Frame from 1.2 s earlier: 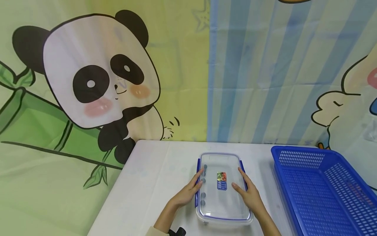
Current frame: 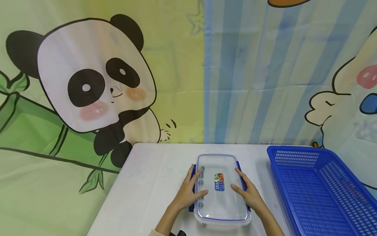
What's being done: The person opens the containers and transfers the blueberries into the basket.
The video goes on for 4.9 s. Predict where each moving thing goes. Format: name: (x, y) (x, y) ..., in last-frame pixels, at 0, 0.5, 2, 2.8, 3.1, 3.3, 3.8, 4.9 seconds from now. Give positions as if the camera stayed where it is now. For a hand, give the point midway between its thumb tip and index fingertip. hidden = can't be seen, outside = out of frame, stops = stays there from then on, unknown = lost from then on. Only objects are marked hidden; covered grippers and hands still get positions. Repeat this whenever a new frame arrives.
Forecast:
clear plastic lid with blue rim: (220, 187) (220, 187) (220, 188) (220, 188) (220, 188) (220, 188) (220, 188) (205, 171)
left hand: (203, 181) (203, 180) (202, 180) (200, 179) (199, 178) (199, 178) (199, 178) (182, 164)
right hand: (233, 177) (236, 175) (239, 175) (235, 176) (236, 176) (236, 176) (235, 176) (223, 159)

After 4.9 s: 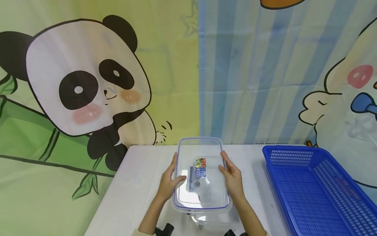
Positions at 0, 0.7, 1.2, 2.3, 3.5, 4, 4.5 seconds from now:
clear plastic lid with blue rim: (201, 173) (147, 188) (147, 194) stops
left hand: (178, 166) (130, 180) (131, 185) (151, 173) (192, 182) stops
right hand: (219, 160) (166, 174) (163, 182) (184, 178) (239, 178) (202, 196) (200, 201)

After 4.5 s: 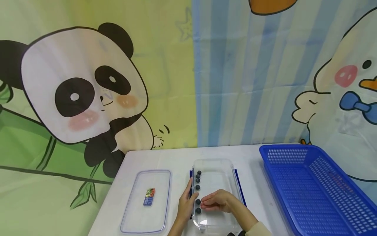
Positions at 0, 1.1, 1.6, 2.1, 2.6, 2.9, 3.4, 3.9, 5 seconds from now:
blueberry: (199, 210) (199, 210) (198, 210) (198, 211) (198, 209) (201, 205) (274, 178) (302, 187) (289, 197)
right hand: (201, 203) (199, 210) (198, 210) (197, 210) (197, 209) (200, 203) (274, 177) (305, 187) (284, 172)

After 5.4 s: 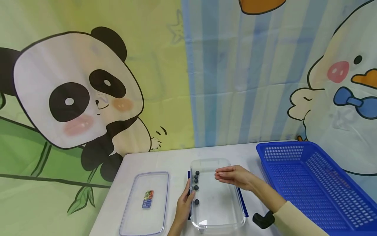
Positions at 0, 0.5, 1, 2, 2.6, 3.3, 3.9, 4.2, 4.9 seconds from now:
blueberry: (197, 202) (197, 202) (197, 202) (196, 202) (196, 202) (199, 201) (220, 189) (238, 181) (279, 169)
right hand: (217, 174) (198, 190) (199, 199) (196, 202) (195, 203) (197, 200) (219, 188) (237, 181) (281, 169)

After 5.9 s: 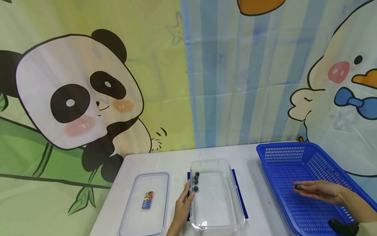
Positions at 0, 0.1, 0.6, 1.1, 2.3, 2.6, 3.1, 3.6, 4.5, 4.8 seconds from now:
blueberry: (297, 187) (298, 187) (300, 189) (283, 189) hidden hidden hidden hidden hidden hidden
right hand: (300, 187) (301, 187) (303, 189) (305, 190) (224, 170) (207, 176) (198, 182) (199, 187) (196, 190) (195, 191)

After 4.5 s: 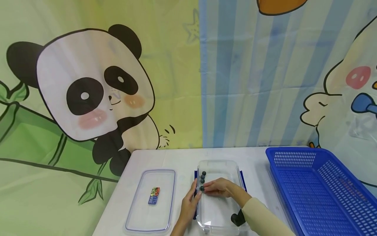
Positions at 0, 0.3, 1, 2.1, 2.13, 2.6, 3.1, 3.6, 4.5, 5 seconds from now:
blueberry: (202, 188) (201, 189) (202, 186) (222, 177) (224, 177) (253, 172) (293, 174) (311, 187) (311, 198) hidden
right hand: (203, 189) (202, 190) (202, 186) (222, 178) (224, 177) (255, 172) (296, 175) (315, 187) (315, 198) (313, 195)

